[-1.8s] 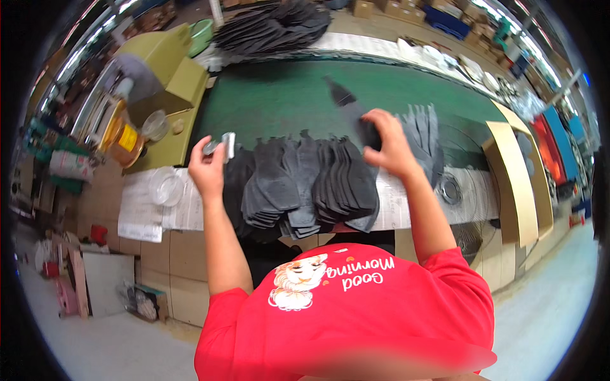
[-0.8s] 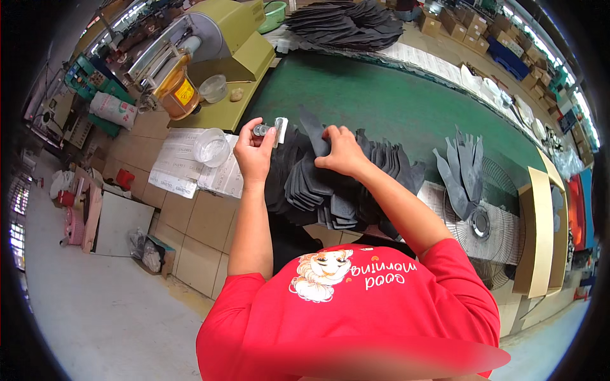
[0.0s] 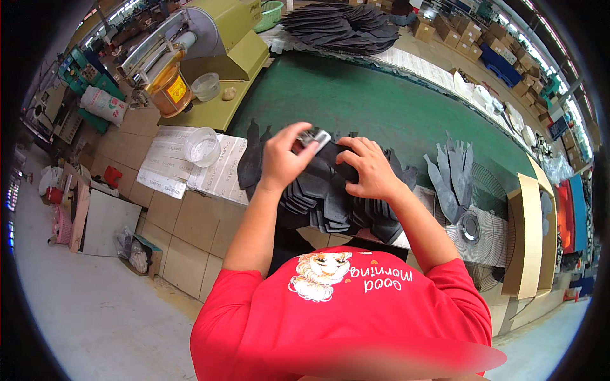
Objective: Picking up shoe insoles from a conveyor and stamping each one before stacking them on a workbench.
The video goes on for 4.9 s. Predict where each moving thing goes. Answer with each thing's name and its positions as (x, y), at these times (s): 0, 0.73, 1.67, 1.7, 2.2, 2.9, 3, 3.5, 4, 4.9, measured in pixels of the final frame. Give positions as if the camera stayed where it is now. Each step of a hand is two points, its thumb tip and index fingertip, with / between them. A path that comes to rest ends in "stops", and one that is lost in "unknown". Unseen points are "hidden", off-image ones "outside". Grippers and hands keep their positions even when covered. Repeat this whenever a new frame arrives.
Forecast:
small metal hand roller: (315, 139) (271, 138) (277, 128) (285, 130) (305, 138) (228, 143) (213, 143) (192, 141) (198, 138) (217, 130)
dark gray insole: (335, 157) (457, 167) (458, 170) (458, 170) (458, 170) hidden hidden hidden hidden hidden
dark gray insole: hidden (313, 164) (309, 141) (312, 143) (334, 157) (461, 173) (454, 171) (454, 181) stops
dark gray insole: hidden hidden hidden hidden hidden (310, 170) (310, 170) (310, 170) (310, 170) (311, 127)
left hand: (308, 138)/(301, 121) (272, 135)/(264, 126) (270, 129)/(260, 116) (280, 132)/(271, 117) (301, 137)/(292, 121) (228, 139)/(221, 132) (212, 140)/(204, 134) (196, 142)/(185, 134) (199, 142)/(190, 133) (211, 128)/(207, 125)
right hand: (351, 181)/(344, 161) (450, 162)/(462, 147) (322, 169)/(320, 138) (325, 170)/(321, 140) (351, 182)/(343, 160) (448, 180)/(456, 162) (438, 178)/(447, 163) (438, 242)/(448, 244) (435, 246)/(449, 243) (300, 145)/(320, 115)

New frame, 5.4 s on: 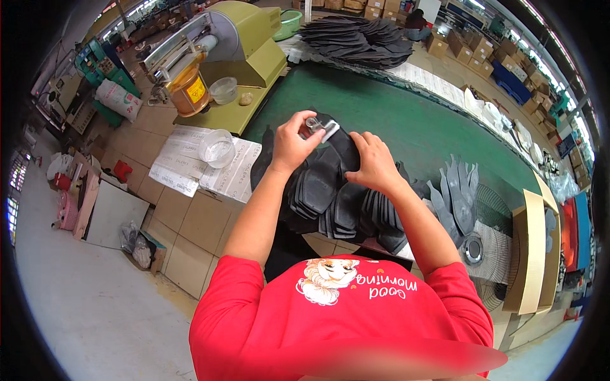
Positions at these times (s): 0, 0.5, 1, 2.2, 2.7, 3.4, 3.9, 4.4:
small metal hand roller: (322, 128) (332, 141) (276, 134) (270, 133) (272, 111) (289, 117) (294, 119) (284, 120)
dark gray insole: (341, 148) (351, 162) (453, 164) (465, 203) stops
dark gray insole: hidden hidden (320, 181) (325, 160) (319, 116) (331, 148) (348, 148) (381, 155)
left hand: (320, 129)/(311, 114) (329, 139)/(320, 124) (275, 132)/(267, 125) (267, 132)/(258, 124) (270, 113)/(258, 103) (290, 122)/(278, 108) (296, 122)/(283, 110) (283, 120)/(273, 111)
right hand: (351, 173)/(353, 134) (362, 185)/(360, 149) (444, 185)/(461, 163) (309, 166)/(332, 147) (316, 143)/(327, 116) (342, 171)/(340, 149) (356, 176)/(356, 154) (388, 181)/(392, 160)

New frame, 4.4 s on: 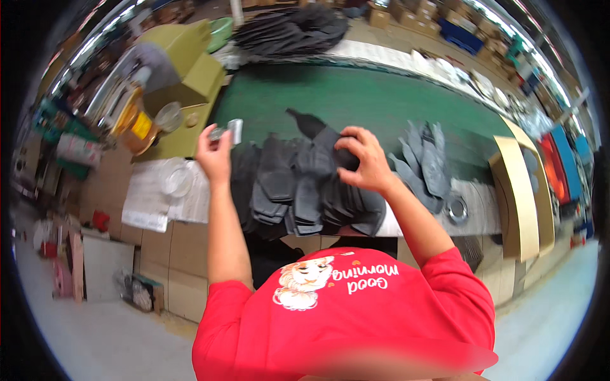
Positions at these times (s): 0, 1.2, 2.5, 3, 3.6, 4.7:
small metal hand roller: (228, 132) (208, 156) (256, 135) (216, 159) (226, 157) (240, 119)
dark gray insole: (330, 142) (427, 168) (427, 168) hidden hidden hidden
dark gray insole: (275, 170) (268, 153) (300, 166) (418, 128) (433, 161) (433, 161)
dark gray insole: hidden hidden hidden (266, 176) (266, 176) (257, 126)
left hand: (227, 133)/(215, 127) (206, 156)/(193, 150) (256, 137)/(244, 125) (213, 156)/(207, 149) (224, 155)/(214, 148) (240, 123)/(226, 109)
right hand: (346, 166)/(345, 143) (264, 163)/(275, 141) (327, 188)/(314, 163) (414, 145)/(422, 124) (291, 160)/(299, 143) (273, 148)/(270, 123)

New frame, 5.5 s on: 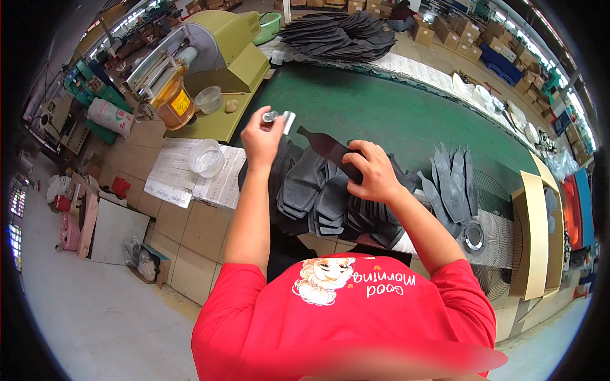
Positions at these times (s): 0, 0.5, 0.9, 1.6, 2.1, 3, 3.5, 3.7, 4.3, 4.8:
small metal hand roller: (280, 120) (255, 154) (269, 146) (258, 149) (244, 150) (283, 153) (285, 145) (267, 142) (256, 144) (201, 149)
dark gray insole: (338, 155) (457, 171) (459, 183) (459, 183) (459, 183) (459, 183) (459, 183) (459, 183) hidden hidden
dark gray insole: hidden (301, 178) (301, 178) (302, 175) (317, 145) (312, 167) (319, 167) (339, 161) (402, 147) (446, 191)
dark gray insole: hidden hidden hidden hidden hidden hidden (309, 175) (323, 177) stops
left hand: (281, 119)/(270, 110) (251, 150)/(246, 142) (266, 143)/(257, 134) (254, 148)/(245, 139) (242, 147)/(233, 139) (281, 154)/(270, 142) (285, 146)/(273, 136) (269, 142)/(257, 134) (255, 143)/(245, 135) (203, 147)/(193, 144)
right hand: (353, 179)/(349, 159) (449, 178)/(457, 166) (323, 162)/(332, 149) (285, 173)/(310, 154) (318, 128)/(311, 135) (324, 188)/(318, 152) (337, 187)/(330, 153) (353, 188)/(351, 152) (404, 177)/(417, 148) (382, 171)/(392, 143)

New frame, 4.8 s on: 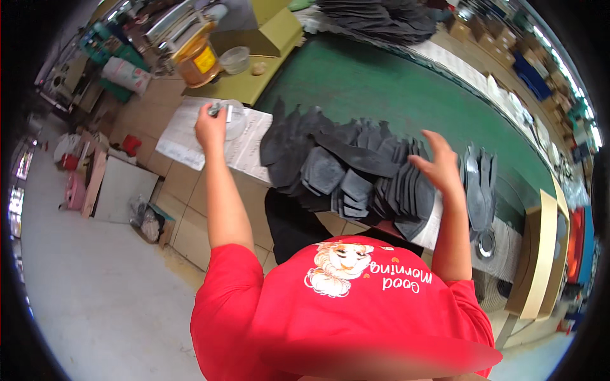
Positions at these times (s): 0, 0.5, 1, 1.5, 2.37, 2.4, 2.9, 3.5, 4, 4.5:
small metal hand roller: (221, 111) (228, 111) (292, 108) (298, 103) (283, 123) (283, 123) (303, 120) (408, 134) (397, 105) (388, 101)
dark gray insole: (356, 156) (347, 147) (336, 127) (358, 137) (486, 178) (485, 178) (485, 200) stops
dark gray insole: hidden hidden hidden hidden (417, 189) (417, 189) (412, 188) (424, 166) (417, 173) (426, 182)
left hand: (224, 109)/(213, 105) (228, 115)/(222, 104) (286, 110)/(277, 100) (302, 107)/(292, 96) (279, 121)/(274, 113) (279, 122)/(275, 114) (297, 118)/(294, 108) (405, 139)/(404, 121) (399, 113)/(396, 94) (388, 106)/(385, 89)
right hand: (412, 160)/(426, 134) (343, 158)/(356, 139) (346, 143)/(352, 121) (365, 155)/(369, 130) (482, 178)/(494, 177) (480, 180)/(491, 179) (409, 171)/(426, 171) (419, 172)/(436, 160) (411, 173)/(429, 157) (419, 178)/(437, 162)

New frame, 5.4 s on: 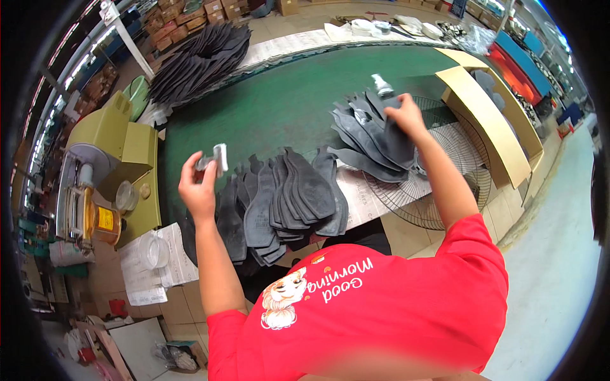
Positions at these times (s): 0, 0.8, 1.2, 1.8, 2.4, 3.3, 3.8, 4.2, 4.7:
small metal hand roller: (213, 160) (239, 171) (261, 171) (241, 168) (219, 169) (222, 186) (248, 177) (217, 175) (216, 174)
dark gray insole: (396, 124) (413, 127) stops
dark gray insole: (313, 188) (306, 177) (294, 191) (287, 187) (324, 159) (413, 122) stops
dark gray insole: hidden hidden hidden hidden (311, 190) (311, 189) (292, 178) (284, 183) (293, 178)
left hand: (212, 162)/(202, 153) (239, 174)/(227, 164) (261, 173)/(249, 161) (242, 171)/(230, 162) (219, 172)/(207, 164) (221, 190)/(209, 182) (249, 181)/(237, 171) (223, 175)/(210, 168) (219, 176)/(207, 168)
right hand: (388, 111)/(400, 100) (294, 178)/(303, 159) (284, 185)/(285, 160) (291, 186)/(292, 170) (324, 158)/(331, 143) (280, 184)/(301, 168) (287, 184)/(289, 160) (282, 190)/(280, 164) (296, 183)/(294, 156)

